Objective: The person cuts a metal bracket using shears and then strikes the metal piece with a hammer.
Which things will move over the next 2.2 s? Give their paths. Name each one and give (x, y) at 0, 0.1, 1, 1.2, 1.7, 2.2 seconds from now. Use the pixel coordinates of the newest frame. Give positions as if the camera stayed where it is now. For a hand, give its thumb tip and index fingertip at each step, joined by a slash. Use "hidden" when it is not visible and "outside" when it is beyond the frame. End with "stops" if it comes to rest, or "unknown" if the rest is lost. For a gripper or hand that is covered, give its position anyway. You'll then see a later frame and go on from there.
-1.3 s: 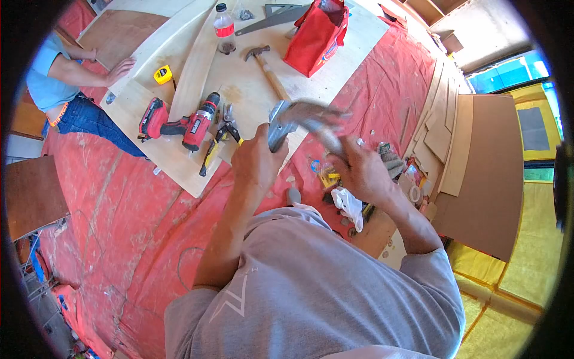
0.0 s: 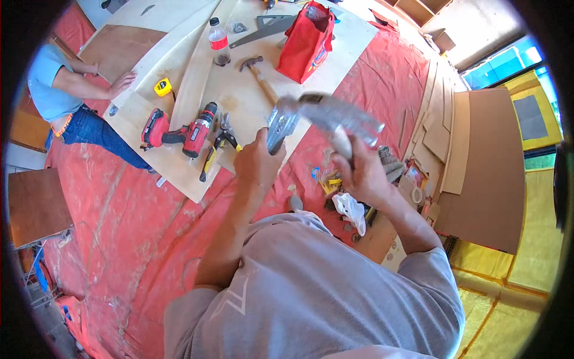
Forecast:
gray metal bracket: (281, 128) (277, 126) (209, 145) (210, 151) (240, 173) (257, 187)
claw hammer with dark worn handle: (338, 135) (317, 141) (275, 104) (269, 94) (291, 146) (272, 182)
chisel with orange hand guard: hidden hidden (268, 133) (269, 127) (257, 119) (257, 119)
left hand: (282, 144)/(266, 136) (281, 143)/(265, 135) (194, 141)/(230, 130) (194, 149)/(226, 138) (246, 183)/(234, 176) (258, 199)/(248, 188)
right hand: (331, 156)/(342, 147) (327, 157)/(338, 150) (262, 110)/(270, 95) (255, 96)/(267, 87) (286, 155)/(294, 150) (278, 193)/(283, 187)

